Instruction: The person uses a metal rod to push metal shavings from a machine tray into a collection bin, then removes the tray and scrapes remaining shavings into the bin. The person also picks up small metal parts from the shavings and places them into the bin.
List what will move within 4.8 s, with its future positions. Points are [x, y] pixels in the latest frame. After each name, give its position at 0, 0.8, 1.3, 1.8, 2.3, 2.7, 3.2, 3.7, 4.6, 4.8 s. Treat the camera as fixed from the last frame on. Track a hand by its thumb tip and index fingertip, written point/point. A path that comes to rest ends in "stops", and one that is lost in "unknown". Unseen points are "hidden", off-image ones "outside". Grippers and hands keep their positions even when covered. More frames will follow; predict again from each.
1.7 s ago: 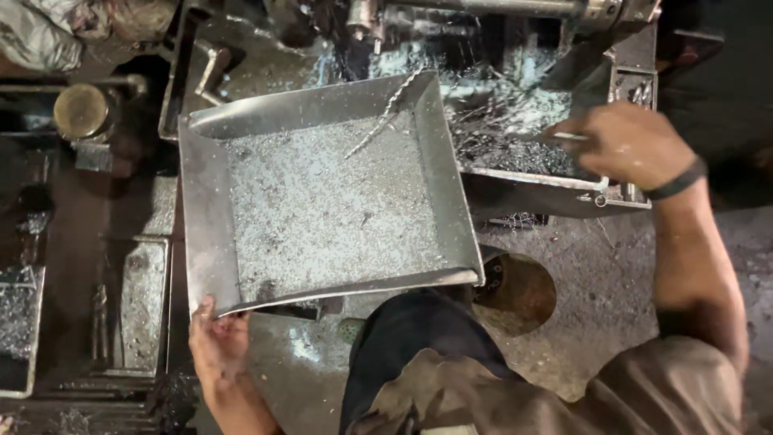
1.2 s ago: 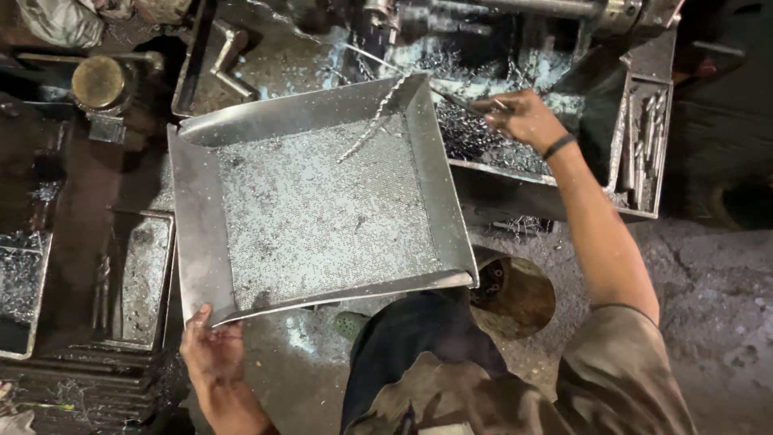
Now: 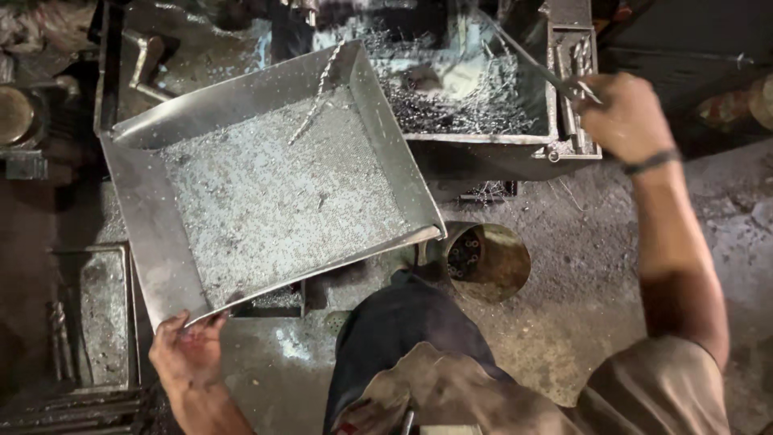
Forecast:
rectangular sheet-metal tray: [275, 193] [276, 188] [281, 183] [351, 111] [415, 64] [412, 39] [393, 38] [413, 29] [405, 31] [405, 31]
long hooked metal rod: [525, 56] [404, 46] [491, 131] [512, 165] [505, 159] [488, 144] [499, 159] [509, 159] [504, 166] [508, 168]
left hand: [174, 316]/[178, 321] [177, 318]/[181, 319] [180, 308]/[184, 307] [235, 190]/[244, 186] [291, 112]/[298, 114] [280, 61]/[286, 64] [406, 97]/[402, 63] [396, 32]/[395, 29] [359, 128]/[351, 122] [363, 124]/[350, 120]
right hand: [586, 109]/[578, 92] [463, 87]/[445, 63] [580, 174]/[554, 158] [546, 190]/[534, 173] [545, 194]/[534, 175] [536, 200]/[528, 182] [537, 187]/[526, 170] [558, 188]/[543, 188] [562, 206]/[548, 193] [562, 212]/[550, 198]

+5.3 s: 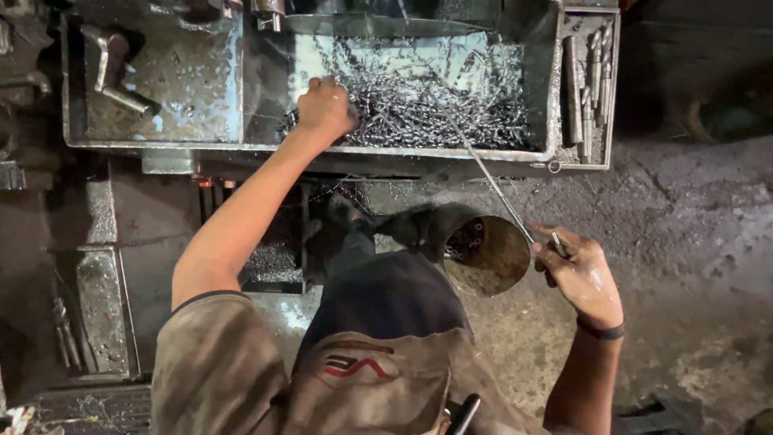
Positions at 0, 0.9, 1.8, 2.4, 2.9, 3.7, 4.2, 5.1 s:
rectangular sheet-metal tray: [399, 17] [399, 17] [399, 17] [399, 17] [399, 17] [401, 12] outside [384, 30]
long hooked metal rod: [493, 184] [482, 178] [482, 168] [584, 232] hidden hidden hidden hidden
bunch of long curly metal shavings: [417, 115] [417, 115] [417, 115] [415, 107] [414, 111] [400, 115] [340, 131] [264, 256]
small metal bushing: [351, 115] [344, 103] [375, 132] hidden hidden hidden hidden hidden
left hand: [351, 119]/[339, 104] [353, 113]/[345, 102] [379, 152]/[363, 138] [435, 149]/[445, 62] [422, 151]/[440, 80] [419, 158]/[431, 98] [344, 160]/[347, 97] [270, 295]/[231, 271]
right hand: [535, 247]/[527, 228] [522, 248]/[517, 230] [528, 248]/[523, 228] [682, 340]/[678, 321] [493, 135]/[497, 135] [446, 8]/[463, 7] outside [471, 69]/[474, 65]

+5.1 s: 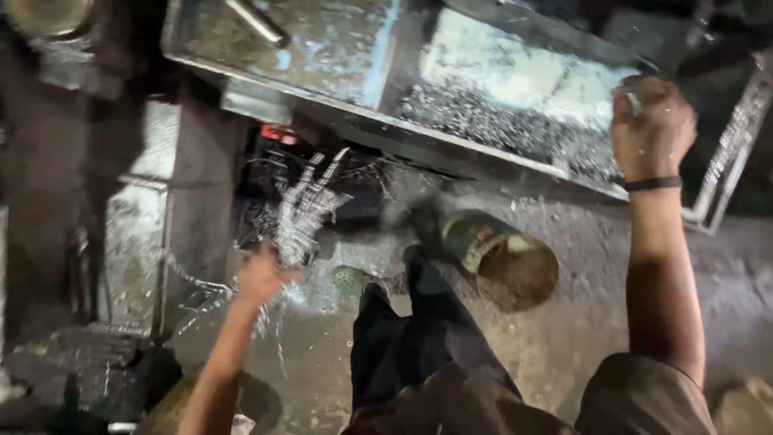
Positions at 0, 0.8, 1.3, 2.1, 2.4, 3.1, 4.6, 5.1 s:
rectangular sheet-metal tray: [562, 30] outside stops
handful of fine metal chips: [495, 127] [495, 127] [508, 148] [449, 115] [484, 100] hidden hidden hidden
left hand: [303, 271]/[262, 235] [490, 135]/[487, 123] [468, 137]/[449, 99] [455, 155]/[448, 102] [467, 130]/[461, 90] [268, 255]/[250, 241] [360, 340]/[360, 345] [352, 330]/[350, 324]
right hand: [625, 99]/[628, 96] [560, 79]/[568, 61] [575, 129]/[587, 99] [463, 129]/[459, 109] [503, 113]/[478, 95] [317, 205]/[304, 186] unknown

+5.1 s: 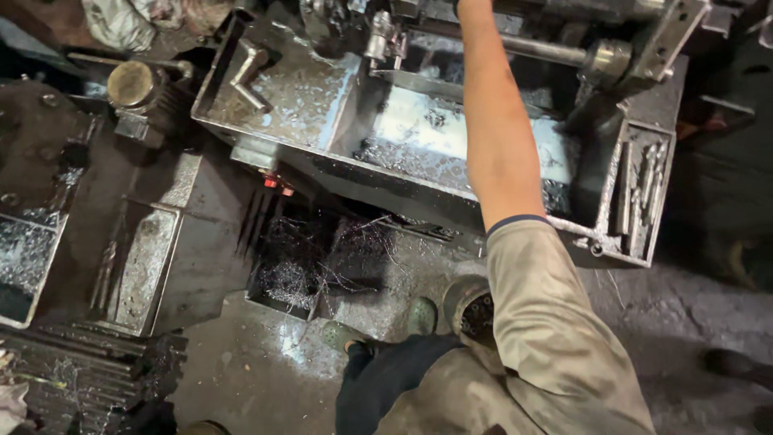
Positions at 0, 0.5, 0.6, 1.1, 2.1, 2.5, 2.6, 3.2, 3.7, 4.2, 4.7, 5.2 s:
long hooked metal rod: hidden hidden hidden hidden [461, 206] [463, 220] [462, 217] [462, 218] [453, 210] [454, 203] [350, 113] [139, 236]
left hand: [324, 372]/[324, 368] [310, 378]/[314, 361] [295, 346]/[302, 330] [317, 326]/[314, 317] outside outside/[259, 433] [246, 431]/[243, 425] outside [228, 402]/[232, 391] outside/[275, 434] [285, 424]/[280, 423] outside

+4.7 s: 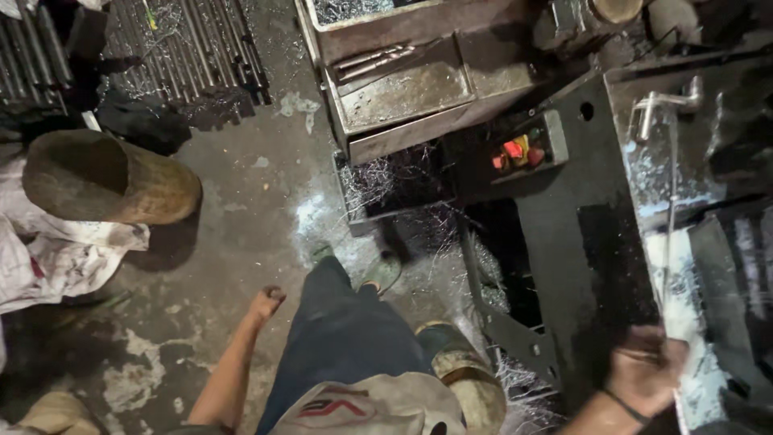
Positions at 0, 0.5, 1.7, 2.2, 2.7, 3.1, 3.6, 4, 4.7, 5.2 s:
long hooked metal rod: [670, 224] [460, 94] outside [380, 10] [360, 35] outside [333, 21] outside outside outside
left hand: [297, 287]/[287, 278] [278, 312]/[277, 305] [167, 212]/[172, 222] outside unknown
right hand: [668, 346]/[665, 338] [413, 184]/[400, 188] [384, 62]/[395, 61] [335, 90]/[343, 89] [274, 90]/[285, 94] outside/[264, 11] [257, 70]/[269, 76] outside outside outside

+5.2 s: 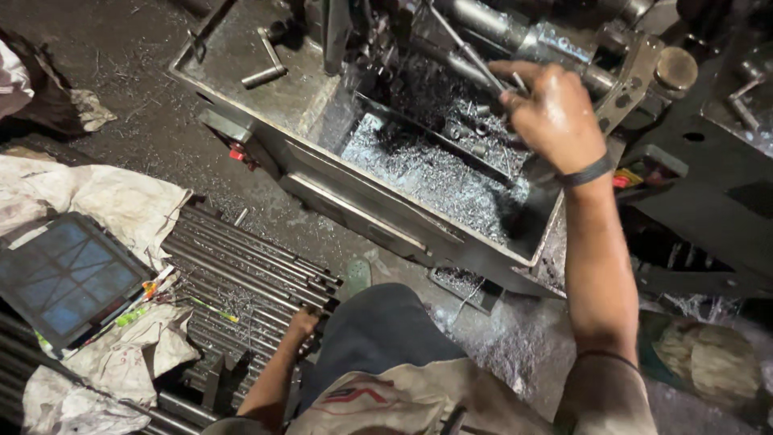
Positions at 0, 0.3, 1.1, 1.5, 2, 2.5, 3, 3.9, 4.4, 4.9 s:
long hooked metal rod: [465, 48] [478, 26] [451, 48] [490, 89] [462, 91] [454, 58] [490, 103] [497, 184] [497, 180] [517, 215]
small metal bushing: hidden hidden hidden hidden hidden hidden hidden hidden [455, 122] [417, 137]
left hand: [331, 299]/[324, 294] [330, 315]/[331, 312] [338, 318]/[329, 307] [333, 325]/[326, 316] [329, 333]/[321, 325] [329, 331]/[319, 326] [338, 297]/[332, 292] [444, 159]/[450, 153] [460, 135]/[459, 129] [418, 120]/[428, 119]
right hand: [511, 103]/[495, 74] [537, 76]/[517, 43] [503, 138]/[489, 73] [550, 199]/[549, 153] [469, 158]/[473, 147] [454, 118]/[461, 118] [480, 174]/[494, 170] [497, 217]/[507, 220] [500, 217]/[501, 218] [521, 286]/[533, 289]

